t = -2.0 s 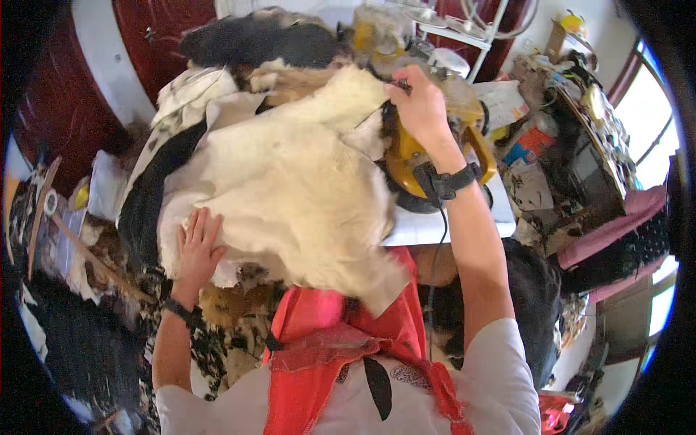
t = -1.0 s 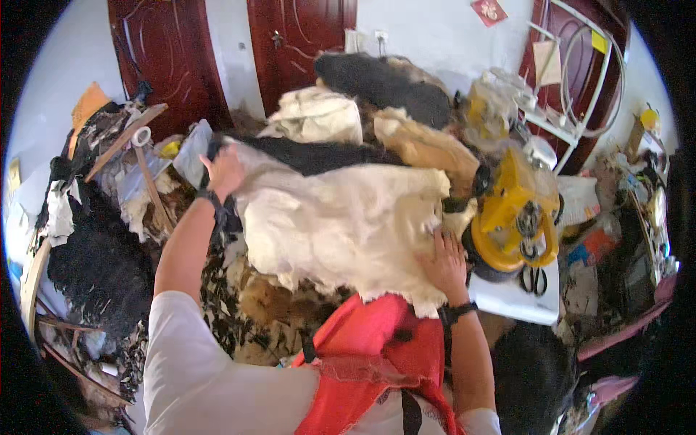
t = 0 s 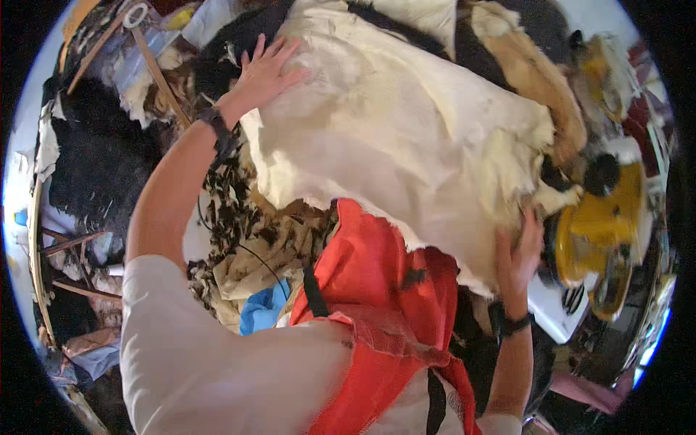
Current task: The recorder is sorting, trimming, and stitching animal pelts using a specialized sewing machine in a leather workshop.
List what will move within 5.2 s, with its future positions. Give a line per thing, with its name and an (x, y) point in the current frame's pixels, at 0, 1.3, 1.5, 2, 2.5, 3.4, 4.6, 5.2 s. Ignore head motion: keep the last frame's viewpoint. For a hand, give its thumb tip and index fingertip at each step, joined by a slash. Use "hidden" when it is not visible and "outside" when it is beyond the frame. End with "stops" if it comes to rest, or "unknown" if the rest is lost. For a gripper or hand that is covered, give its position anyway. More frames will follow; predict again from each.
wide black-furred pelt with cream back: (391, 141) (305, 61) (300, 62) (232, 55) (83, 128) hidden (32, 206) (19, 222)
left hand: (303, 71)/(297, 41) (197, 75)/(201, 87) (222, 77)/(212, 95) (154, 104)/(168, 123) (71, 175)/(80, 176) unknown
right hand: (501, 232)/(530, 207) (579, 118)/(581, 103) (597, 124)/(594, 107) (529, 43)/(521, 34) outside unknown

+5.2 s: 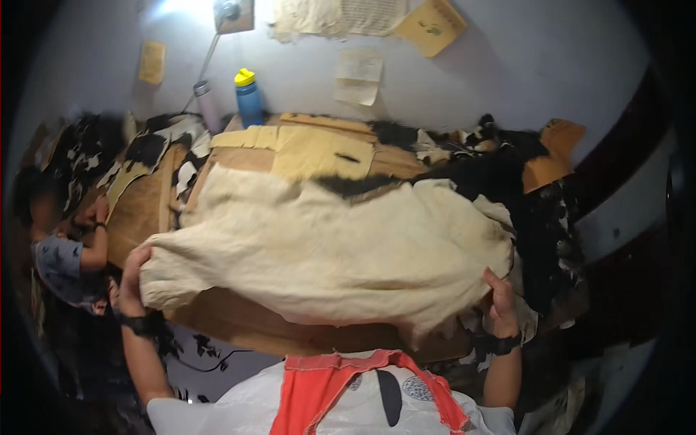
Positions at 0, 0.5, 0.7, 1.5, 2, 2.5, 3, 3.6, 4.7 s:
wide black-furred pelt with cream back: (332, 256) (407, 100) (409, 191) (369, 245) (407, 252) (387, 248) (449, 256) (463, 262) (463, 262)
large black-furred pelt with off-white back: (500, 223) (500, 223) (500, 223) (500, 223) (500, 223) (500, 223) (500, 223) (500, 223) (509, 264)
narrow black-furred pelt piece: (542, 246) (542, 246) (542, 246) (542, 246) (542, 246) (542, 246) (542, 246) (560, 243) (560, 179)
left hand: (158, 242)/(173, 243) (117, 120)/(124, 106) (110, 192)/(120, 172) (216, 260)/(203, 237) (260, 261)/(258, 242) (308, 296)/(311, 282) (340, 264)/(341, 249) (474, 280)/(472, 265) (465, 326)/(450, 314)
right hand: (488, 265)/(484, 258) (586, 138)/(580, 133) (569, 197)/(562, 196) (470, 289)/(485, 274) (482, 283)/(476, 285) (499, 252)/(508, 253) (436, 279)/(454, 239) (597, 259)/(594, 256) (518, 241)/(519, 217)

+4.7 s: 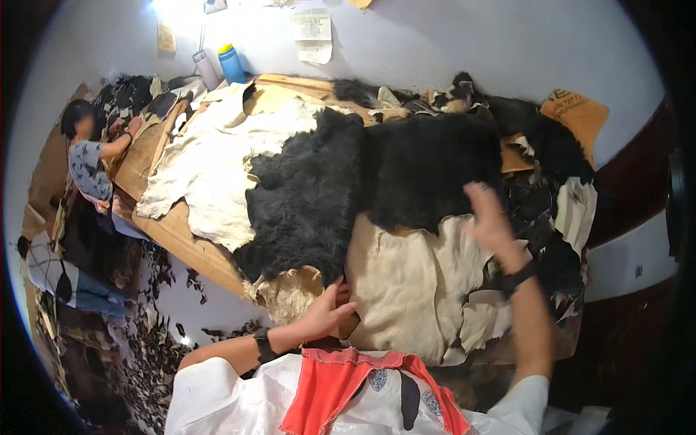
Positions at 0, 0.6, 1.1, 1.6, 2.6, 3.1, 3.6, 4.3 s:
wide black-furred pelt with cream back: (266, 190) (266, 190) (266, 190) (266, 190) (266, 190) (264, 188) (293, 203) (290, 206)
large black-furred pelt with off-white back: (419, 239) (438, 230) (438, 218) (420, 243) (435, 241) (528, 210) stops
left hand: (353, 299)/(350, 283) (325, 271)/(328, 270) (186, 118)/(185, 99) (248, 196)/(241, 182) (345, 228)/(350, 208) (285, 212)/(274, 196) (351, 247)/(356, 222) (191, 200)/(189, 198)
right hand: (465, 222)/(469, 189) (589, 79)/(587, 77) (645, 145)/(645, 151) (540, 267)/(549, 269) (472, 205)/(468, 186) (561, 189)/(576, 175) (467, 284)/(442, 269) (401, 307)/(394, 298)

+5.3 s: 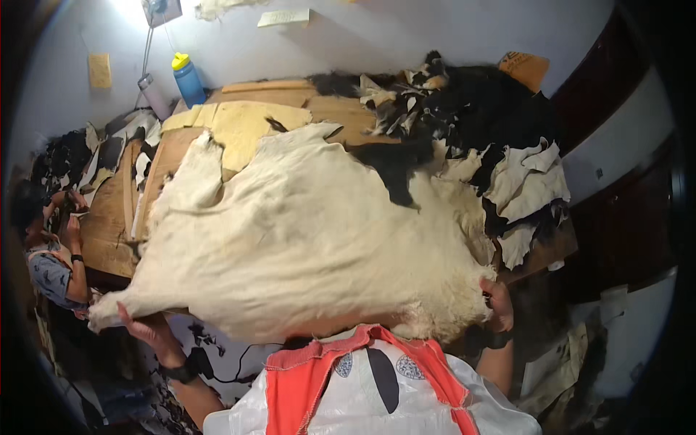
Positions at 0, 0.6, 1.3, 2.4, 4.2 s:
wide black-furred pelt with cream back: (310, 239) (289, 221) (395, 168) (614, 242) (571, 216)
large black-furred pelt with off-white back: (511, 152) (511, 152) (511, 152) (511, 152) (499, 123)
left hand: (116, 303)/(122, 283) (176, 245)/(173, 233) (191, 276)/(186, 262) (429, 222)/(428, 220) (440, 220)/(439, 218)
right hand: (479, 273)/(474, 262) (359, 215)/(364, 188) (464, 182)/(453, 163) (634, 222)/(631, 219) (489, 140)/(504, 81)

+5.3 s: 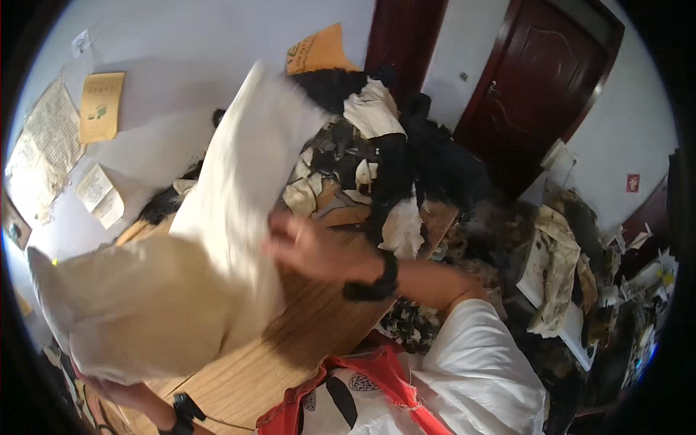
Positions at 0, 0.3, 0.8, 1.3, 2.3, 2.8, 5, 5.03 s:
large black-furred pelt with off-white back: (201, 256) (216, 300) (236, 276) (181, 312) stops
narrow black-furred pelt piece: (359, 98) (359, 98) (355, 80) (385, 137) (316, 225) (304, 230) (333, 127) (333, 127)
yellow and grey-green pattern sheet: (125, 302) (125, 302) (125, 302) (125, 302) (125, 302) (125, 302) (146, 164) (162, 149)
left hand: (92, 365)/(78, 354) (157, 370)/(146, 352) (203, 358)/(191, 348) (294, 239)/(266, 211) (192, 384)/(188, 367) (252, 290)/(264, 271) (138, 325)/(120, 302) (156, 344)/(137, 316)
right hand: (266, 245)/(259, 234) (345, 188)/(346, 176) (393, 106)/(392, 98) (392, 78)/(375, 71) (389, 183)/(394, 173) (356, 203)/(349, 201) (162, 193)/(168, 180) (183, 166)/(196, 148)

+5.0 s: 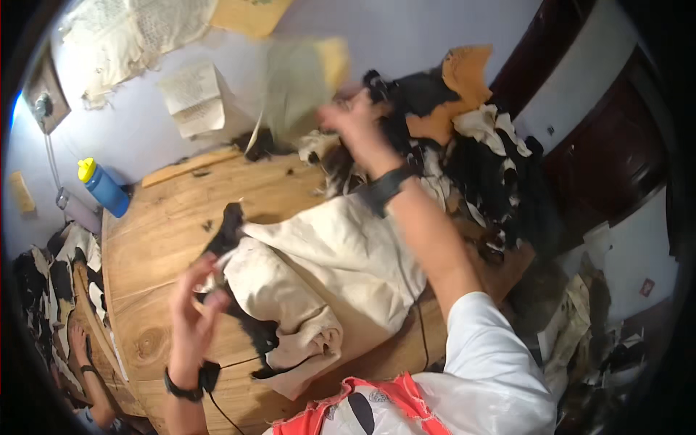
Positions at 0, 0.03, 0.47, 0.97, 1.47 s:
large black-furred pelt with off-white back: (321, 283) (321, 283) (328, 279) (279, 287) (292, 292)
yellow and grey-green pattern sheet: (299, 87) (330, 80) (404, 121) stops
left hand: (224, 288)/(203, 251) (251, 320)/(228, 277) (216, 353)/(210, 335) (154, 402)/(151, 397) (179, 396)/(176, 387)
right hand: (309, 130)/(316, 118) (354, 113)/(367, 99) (466, 249)/(469, 234) (423, 218)/(413, 195) (387, 191)/(373, 175)

